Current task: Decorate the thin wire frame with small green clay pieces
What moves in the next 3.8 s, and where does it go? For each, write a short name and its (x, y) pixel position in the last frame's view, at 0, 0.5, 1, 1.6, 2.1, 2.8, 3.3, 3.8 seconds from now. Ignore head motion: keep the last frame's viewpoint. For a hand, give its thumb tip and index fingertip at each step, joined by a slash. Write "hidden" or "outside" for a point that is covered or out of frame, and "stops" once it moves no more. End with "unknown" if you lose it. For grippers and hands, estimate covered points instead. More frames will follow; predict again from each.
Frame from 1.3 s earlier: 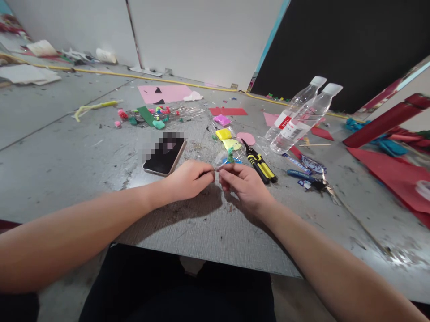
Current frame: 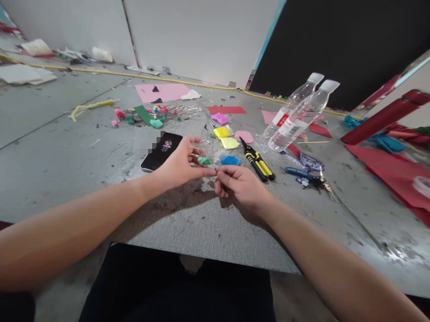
thin wire frame with green clay bits: (204, 161) (203, 158) (204, 160) (206, 166) (207, 166) (211, 152) (210, 156) (213, 164)
left hand: (213, 175)/(203, 147) (207, 151)/(204, 156) (211, 158)/(208, 160) (211, 164)/(212, 165) (210, 164)/(211, 165) (208, 156)/(199, 158) (209, 168)/(201, 159) (207, 166)/(201, 172)
right hand: (213, 172)/(215, 182) (219, 164)/(220, 168) (220, 164)/(221, 172) (218, 168)/(223, 175) (217, 168)/(220, 172) (228, 164)/(224, 167) (228, 166)/(226, 169) (226, 167)/(229, 170)

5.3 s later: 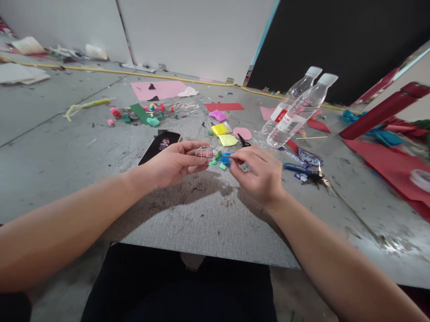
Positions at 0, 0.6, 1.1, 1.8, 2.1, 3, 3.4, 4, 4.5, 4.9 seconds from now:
thin wire frame with green clay bits: (211, 157) (210, 157) (209, 159) (199, 165) (193, 160) hidden hidden (194, 152) stops
small light green clay piece: (222, 166) (222, 166) (222, 166) (222, 166) (223, 166) (216, 168) (214, 168) (215, 173) stops
left hand: (206, 161)/(210, 146) (205, 159)/(208, 148) (208, 158)/(206, 152) (195, 162)/(198, 159) (190, 157)/(192, 153) (215, 174)/(215, 173) (212, 170)/(204, 177) (213, 178)/(213, 175) (211, 179)/(208, 186) (216, 174)/(209, 185)
right hand: (233, 159)/(228, 164) (229, 161)/(226, 165) (229, 162)/(222, 168) (225, 169)/(227, 172) (222, 169)/(220, 168) (217, 170)/(216, 176) (215, 173)/(210, 174) (216, 179)/(209, 182) (214, 176)/(217, 182) (217, 179)/(209, 180)

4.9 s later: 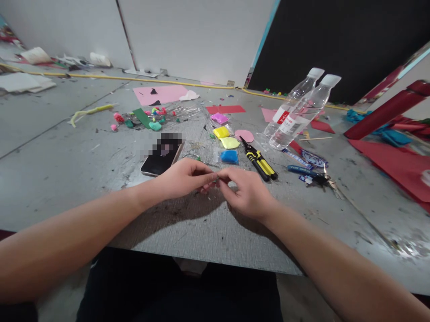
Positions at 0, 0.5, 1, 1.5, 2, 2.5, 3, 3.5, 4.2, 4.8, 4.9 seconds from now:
left hand: (218, 178)/(212, 189) (211, 180)/(205, 188) (214, 185)/(209, 183) (212, 176)/(212, 180) (214, 175)/(209, 188) (214, 177)/(211, 184) (207, 181)/(209, 190) (215, 182)/(216, 183) (213, 175)/(215, 184) (170, 146)/(171, 140) (160, 149)/(155, 137)
right hand: (219, 182)/(212, 184) (212, 182)/(213, 186) (216, 180)/(224, 191) (211, 186)/(214, 191) (214, 181)/(221, 191) (215, 182)/(214, 188) (211, 182)/(217, 187) (215, 183)/(225, 192) (213, 180)/(215, 185) (215, 182)/(218, 185) (216, 181)/(218, 183)

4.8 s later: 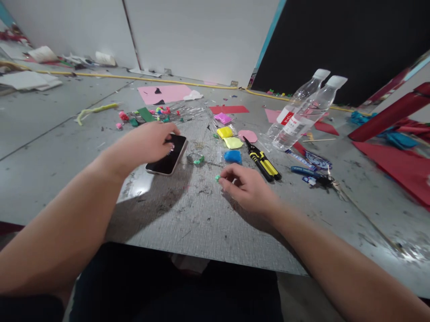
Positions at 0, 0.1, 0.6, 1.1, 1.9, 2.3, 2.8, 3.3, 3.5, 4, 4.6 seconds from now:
left hand: (175, 144)/(176, 138) (165, 147)/(160, 136) (163, 160)/(153, 157) (206, 164)/(196, 164) (219, 182)/(208, 190) (218, 184)/(213, 191) (217, 186)/(212, 193) (217, 189)/(216, 192) (217, 186)/(216, 190) (215, 186)/(215, 189) (215, 183)/(215, 177)
right hand: (220, 181)/(222, 184) (220, 180)/(223, 182) (221, 181)/(222, 181) (220, 180)/(217, 183) (220, 183)/(216, 188) (220, 184)/(221, 190) (222, 187)/(223, 193) (231, 176)/(238, 184) (226, 176)/(231, 185) (220, 183)/(229, 191) (218, 184)/(216, 188)

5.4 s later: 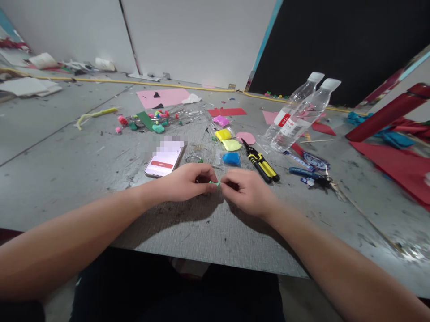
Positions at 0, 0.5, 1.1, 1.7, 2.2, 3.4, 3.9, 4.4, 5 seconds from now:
small light green clay piece: (218, 183) (216, 178) (214, 177) (213, 176) (212, 176) (207, 168) (209, 175) (209, 176) (211, 179)
left hand: (217, 187)/(213, 187) (214, 182)/(212, 181) (213, 181)/(215, 183) (213, 181)/(214, 181) (212, 179)/(214, 180) (209, 173)/(209, 172) (210, 179)/(211, 180) stops
right hand: (221, 185)/(226, 194) (220, 178)/(222, 187) (220, 180)/(222, 188) (218, 186)/(224, 193) (219, 176)/(231, 186) (224, 165)/(232, 174) (216, 187)/(224, 184) (216, 192)/(223, 187) (219, 198)/(222, 190)

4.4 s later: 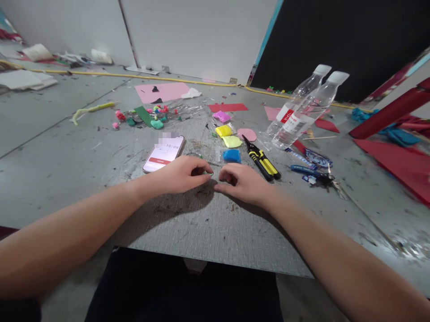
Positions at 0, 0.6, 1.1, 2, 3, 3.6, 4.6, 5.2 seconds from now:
right hand: (215, 190)/(223, 185) (218, 196)/(222, 188) (217, 191)/(221, 187) (216, 174)/(226, 181) (211, 191)/(225, 184) (217, 177)/(214, 174) (217, 179)/(218, 185) (220, 170)/(225, 180)

